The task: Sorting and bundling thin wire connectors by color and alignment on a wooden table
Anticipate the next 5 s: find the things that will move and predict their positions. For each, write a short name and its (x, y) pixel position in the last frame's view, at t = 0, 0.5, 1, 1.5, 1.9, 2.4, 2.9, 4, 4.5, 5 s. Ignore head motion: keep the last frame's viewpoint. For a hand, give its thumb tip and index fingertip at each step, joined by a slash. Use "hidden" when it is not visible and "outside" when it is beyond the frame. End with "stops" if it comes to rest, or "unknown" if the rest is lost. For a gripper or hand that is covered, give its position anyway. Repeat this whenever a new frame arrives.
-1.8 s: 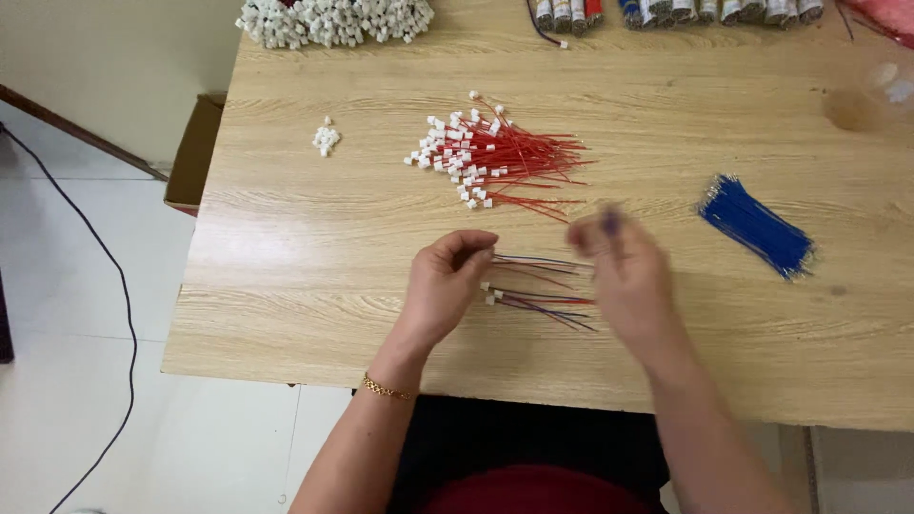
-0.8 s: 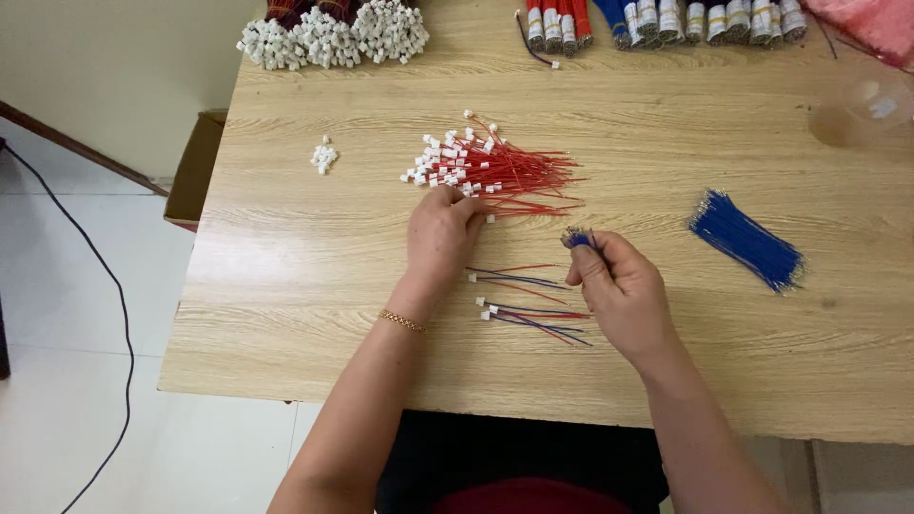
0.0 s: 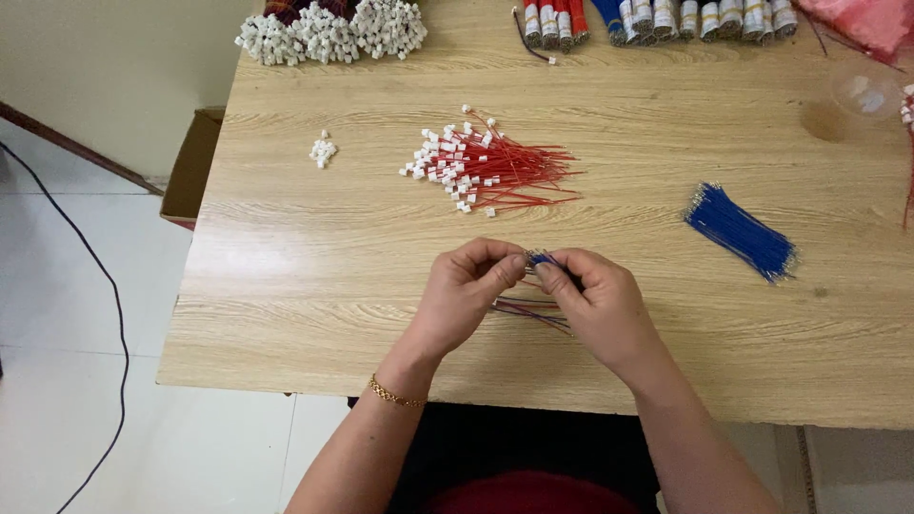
small bunch of blue wires: (544, 261) (557, 267) (560, 269) (558, 270) (559, 270) (552, 269) (552, 268) (567, 237) (542, 255) (565, 265)
red wire with white connector: (526, 261) (523, 262) (525, 262) (524, 264) (527, 267) (526, 267) (526, 268) (542, 278) stops
red wire with white connector: hidden hidden hidden hidden hidden hidden hidden (524, 206) (534, 255) (529, 263)
left hand: (523, 261)/(524, 255) (501, 253)/(506, 244) (505, 265)/(511, 248) (502, 267)/(510, 249) (507, 270)/(513, 252) (508, 268)/(513, 252) (514, 268)/(519, 254) (503, 220)/(499, 211) (526, 261)/(528, 248) (506, 257)/(524, 255)
right hand: (540, 262)/(536, 268) (533, 268)/(534, 270) (537, 274)/(542, 277) (535, 275)/(543, 277) (536, 274)/(545, 277) (535, 269)/(541, 277) (532, 263)/(543, 273) (570, 242)/(560, 246) (545, 259)/(539, 266) (546, 264)/(549, 261)

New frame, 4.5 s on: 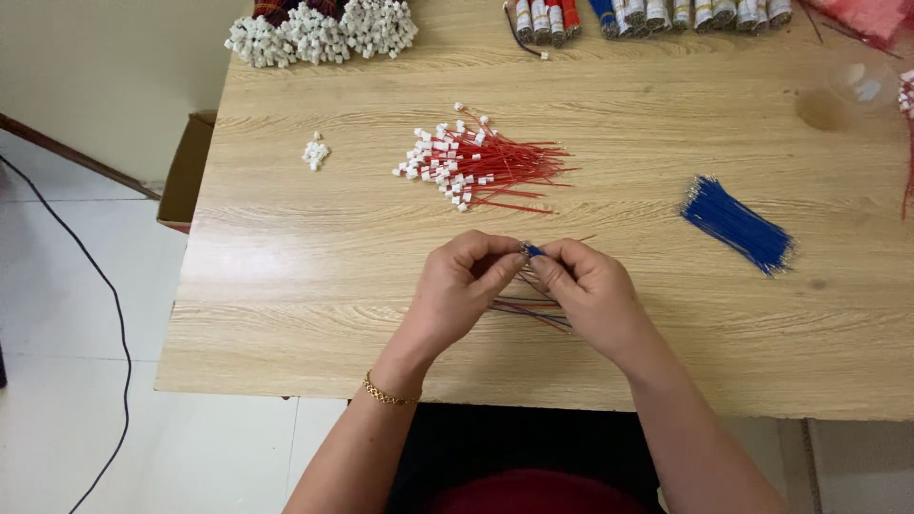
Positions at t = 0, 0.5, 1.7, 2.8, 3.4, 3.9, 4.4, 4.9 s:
small bunch of blue wires: (536, 253) (558, 262) (538, 263) (580, 230) (568, 226) (490, 249) (504, 235) (534, 246)
red wire with white connector: hidden hidden hidden hidden hidden (483, 201) (483, 231) (499, 249)
left hand: (519, 259)/(521, 246) (500, 255)/(518, 253) (501, 256)/(516, 253) (488, 243)/(491, 243) (480, 235)/(475, 231) (467, 215)/(461, 205) (472, 236)/(475, 221) (486, 246)/(491, 242)
right hand: (539, 257)/(533, 264) (539, 262)/(542, 259) (531, 269)/(538, 270) (563, 227)/(558, 233) (572, 231)/(568, 237) (493, 256)/(498, 254) (512, 240)/(504, 246) (510, 250)/(511, 245)

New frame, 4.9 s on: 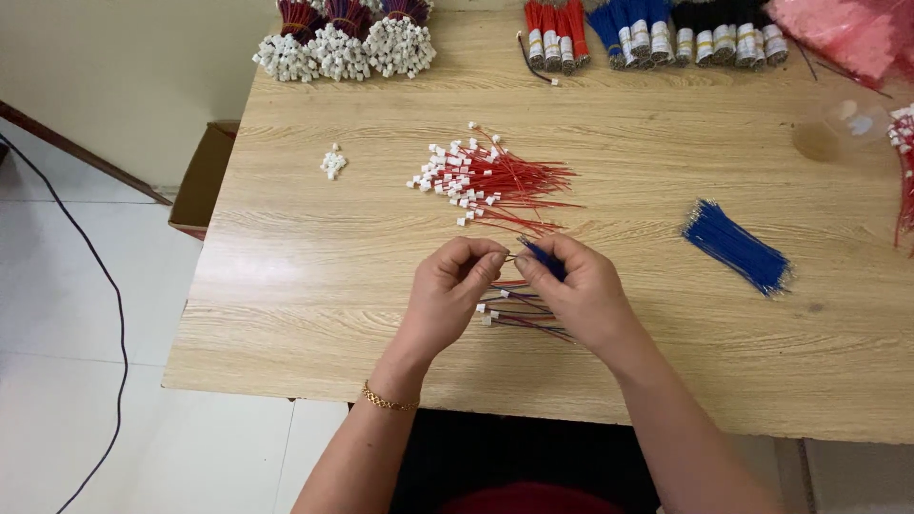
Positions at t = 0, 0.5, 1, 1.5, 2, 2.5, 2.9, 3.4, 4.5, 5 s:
small bunch of blue wires: (544, 257) (544, 257) (542, 258) (534, 259) (642, 215) (560, 240) (539, 255) (553, 265) (546, 265) (545, 263)
red wire with white connector: (513, 257) (511, 260) (510, 260) (512, 261) (513, 277) (515, 275) hidden hidden hidden hidden
red wire with white connector: hidden hidden hidden hidden hidden (502, 217) (510, 248) (519, 268) stops
left hand: (498, 255)/(503, 252) (491, 257)/(501, 248) (491, 259)/(500, 248) (500, 262)/(506, 251) (469, 265)/(471, 257) (467, 225)/(460, 221) (489, 252)/(494, 238) (510, 269)/(511, 266) (500, 274)/(503, 260) (500, 276)/(504, 262)
right hand: (521, 260)/(521, 256) (524, 254)/(532, 249) (521, 262)/(526, 258) (517, 263)/(525, 265) (624, 204)/(601, 211) (554, 246)/(552, 248) (534, 261)/(531, 260) (528, 275)/(529, 269) stops

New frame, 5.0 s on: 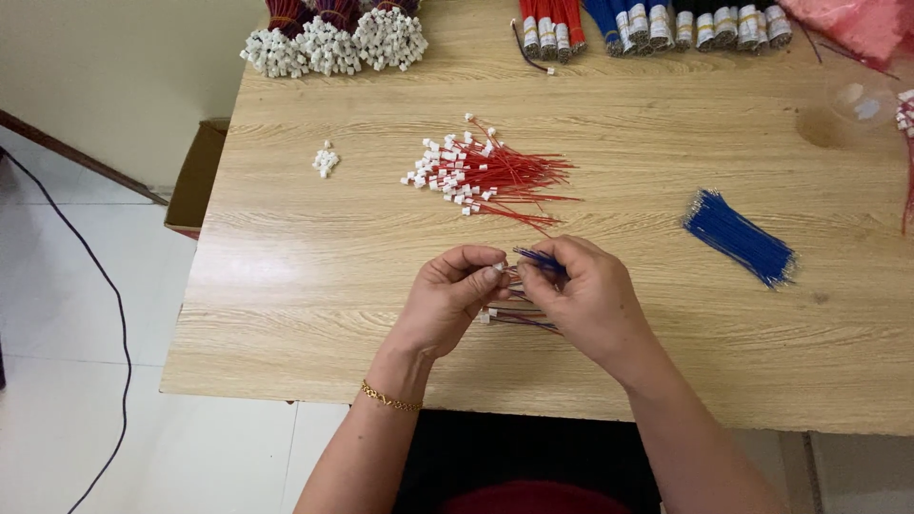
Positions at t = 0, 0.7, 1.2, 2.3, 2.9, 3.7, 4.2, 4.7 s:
small bunch of blue wires: (541, 260) (538, 261) (537, 250) (558, 239) (556, 259) (554, 259) (542, 258) (633, 198)
red wire with white connector: hidden hidden hidden (502, 217) (521, 260) (516, 262) (516, 263) (512, 271)
left hand: (496, 273)/(500, 259) (506, 268)/(508, 255) (498, 268)/(498, 256) (462, 220)/(470, 212) (511, 263)/(512, 255) (501, 263)/(502, 240) (511, 267)/(507, 247) (462, 235)/(462, 226)
right hand: (524, 268)/(528, 264) (524, 267)/(532, 263) (531, 252)/(529, 257) (544, 244)/(544, 241) (527, 262)/(529, 258) (526, 267)/(534, 265) (527, 264)/(536, 267) (616, 202)/(597, 206)

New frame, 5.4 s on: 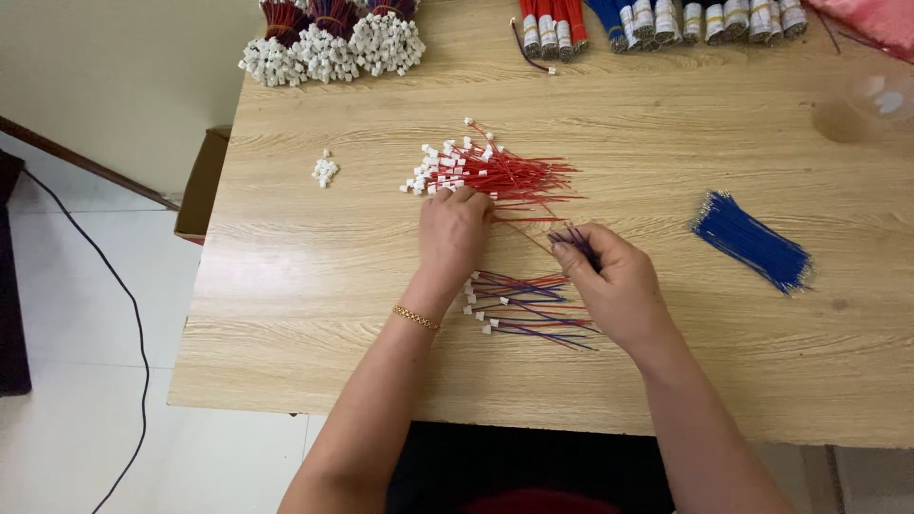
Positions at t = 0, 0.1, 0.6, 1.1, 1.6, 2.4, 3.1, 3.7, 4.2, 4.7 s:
small bunch of blue wires: (580, 247) (578, 247) (577, 252) (576, 257) (550, 272) (545, 278) (532, 281) (582, 222) (558, 253) (545, 266)
red wire with white connector: (520, 233) (520, 229) (516, 219) (513, 223) (517, 271) (516, 280) (510, 281) (516, 283) hidden hidden
red wire with white connector: hidden hidden hidden hidden hidden hidden hidden (500, 212) (502, 210) (510, 260)
left hand: (489, 214)/(487, 212) (491, 213)/(490, 210) (490, 214)/(483, 209) (490, 214)/(488, 208) (503, 272)/(509, 258) (500, 278)/(505, 266) (501, 277)/(506, 267) (468, 252)/(465, 243) (471, 214)/(466, 207) (491, 261)/(498, 247)
right hand: (559, 243)/(555, 239) (559, 244)/(554, 240) (554, 252)/(548, 246) (549, 259)/(550, 252) (535, 268)/(537, 265) (523, 283)/(528, 282) (520, 280)/(520, 281) (574, 228)/(565, 231) (541, 255)/(539, 249) (527, 270)/(527, 264)

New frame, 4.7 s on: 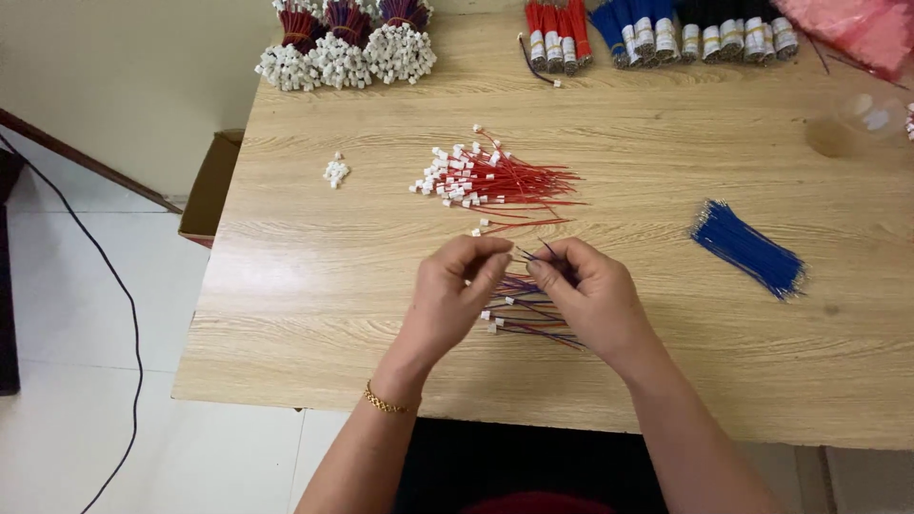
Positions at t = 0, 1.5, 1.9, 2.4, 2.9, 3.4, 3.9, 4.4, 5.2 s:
small bunch of blue wires: (553, 261) (551, 270) (535, 265) (582, 234) (572, 249) (562, 258) (553, 275) (546, 274) (566, 241)
red wire with white connector: (520, 254) (524, 269) (515, 272) (525, 276) hidden hidden hidden hidden hidden
red wire with white connector: (524, 223) (524, 223) (524, 223) (524, 223) (518, 216) (515, 253) (521, 272) (522, 269) (517, 277)
left hand: (501, 255)/(508, 242) (506, 268)/(519, 260) (507, 269)/(517, 262) (483, 242)/(472, 220) (490, 225)/(488, 219) (496, 247)/(499, 238) (502, 261)/(515, 254) (509, 263)/(518, 255) (481, 238)/(472, 222)
right hand: (535, 265)/(535, 260) (531, 276)/(535, 280) (526, 267)/(529, 272) (570, 238)/(565, 247) (555, 249)/(552, 245) (543, 257)/(547, 255) (534, 273)/(537, 272) (532, 271)/(536, 274) (561, 251)/(557, 253)

